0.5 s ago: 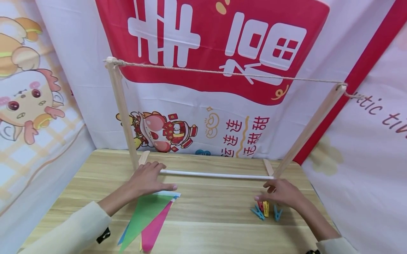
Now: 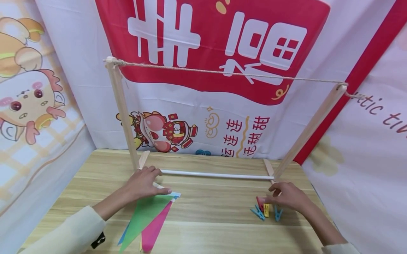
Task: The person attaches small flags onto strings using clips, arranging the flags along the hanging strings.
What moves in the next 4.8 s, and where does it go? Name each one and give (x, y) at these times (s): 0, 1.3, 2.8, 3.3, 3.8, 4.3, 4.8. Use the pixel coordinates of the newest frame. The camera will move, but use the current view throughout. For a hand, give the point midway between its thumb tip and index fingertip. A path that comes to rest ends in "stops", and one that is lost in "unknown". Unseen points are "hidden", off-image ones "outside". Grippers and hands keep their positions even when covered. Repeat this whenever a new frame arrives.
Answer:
green triangular flag: (146, 212) (146, 212) (146, 211) (151, 210) (152, 209) (153, 207) (155, 200)
light blue clothespin: (278, 214) (278, 214) (278, 217) (274, 213) (273, 207) (273, 201) (271, 196)
left hand: (164, 183) (151, 192) (147, 195) (149, 192) (152, 190) (155, 188) (157, 179)
right hand: (263, 196) (271, 206) (270, 209) (266, 205) (264, 200) (264, 194) (264, 188)

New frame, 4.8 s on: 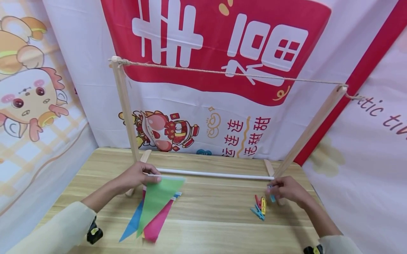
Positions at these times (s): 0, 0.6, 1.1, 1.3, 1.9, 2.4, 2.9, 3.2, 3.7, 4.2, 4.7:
green triangular flag: (157, 198) (161, 185) (162, 173) (163, 171) (164, 157) (164, 149) (165, 143) (165, 140) (166, 133) (166, 129) (165, 123)
light blue clothespin: (272, 195) (271, 187) (270, 180) (269, 177) (266, 171) (264, 164) (264, 158) (262, 157) (259, 150) (254, 144) (250, 141)
left hand: (158, 178) (159, 168) (158, 158) (159, 157) (159, 148) (159, 139) (159, 133) (159, 129) (161, 121) (160, 117) (159, 111)
right hand: (264, 188) (265, 180) (263, 172) (262, 170) (258, 164) (256, 156) (254, 151) (253, 149) (250, 144) (245, 138) (241, 133)

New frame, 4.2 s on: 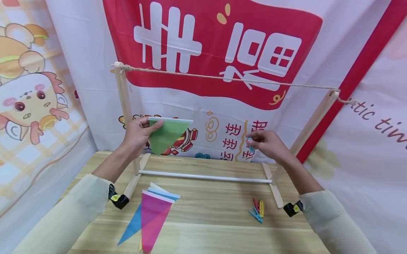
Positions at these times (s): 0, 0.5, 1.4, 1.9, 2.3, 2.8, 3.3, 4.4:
green triangular flag: (165, 132) (165, 126) (164, 116) (163, 110) (164, 104) (160, 100) (158, 98) (158, 92)
light blue clothespin: (251, 147) (247, 143) (240, 131) (237, 125) (232, 121) (230, 116) (225, 111) (208, 88)
left hand: (160, 121) (159, 114) (157, 102) (156, 96) (155, 90) (149, 84) (149, 81) (147, 76)
right hand: (242, 140) (238, 135) (232, 124) (228, 118) (223, 114) (221, 109) (215, 103) (200, 78)

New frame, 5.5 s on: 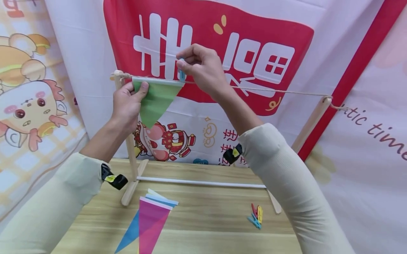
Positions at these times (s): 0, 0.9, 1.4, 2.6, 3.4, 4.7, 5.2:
light blue clothespin: (182, 73) (165, 71) (159, 74) (155, 77) stops
left hand: (146, 82) (145, 81) (145, 80) (144, 79) (145, 84) (151, 101) (150, 106)
right hand: (175, 60) (159, 59) (152, 63) (148, 67) (153, 66) (172, 76) (172, 83)

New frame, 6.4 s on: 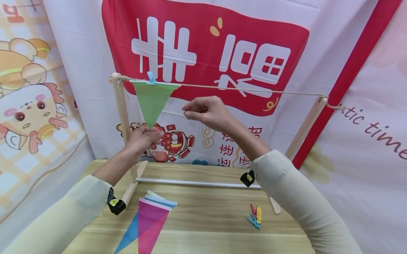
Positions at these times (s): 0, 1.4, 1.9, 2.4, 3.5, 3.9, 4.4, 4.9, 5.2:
left hand: (158, 131) (170, 146) (171, 148) (170, 154) (171, 166) (166, 172) (163, 181) (161, 189) (160, 192)
right hand: (181, 112) (202, 131) (207, 136) (209, 143) (217, 159) (220, 164) (224, 170) (227, 177) (229, 180)

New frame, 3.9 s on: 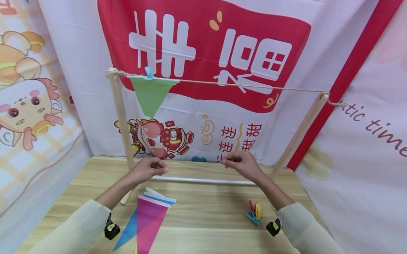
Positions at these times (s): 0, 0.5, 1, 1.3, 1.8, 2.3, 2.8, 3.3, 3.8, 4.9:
left hand: (165, 169) (162, 178) (160, 185) (159, 189) (158, 195) (156, 199) (154, 200) (152, 200) stops
right hand: (219, 161) (223, 167) (227, 174) (228, 177) (230, 184) (232, 192) (236, 196) (245, 198) (252, 199) (251, 205)

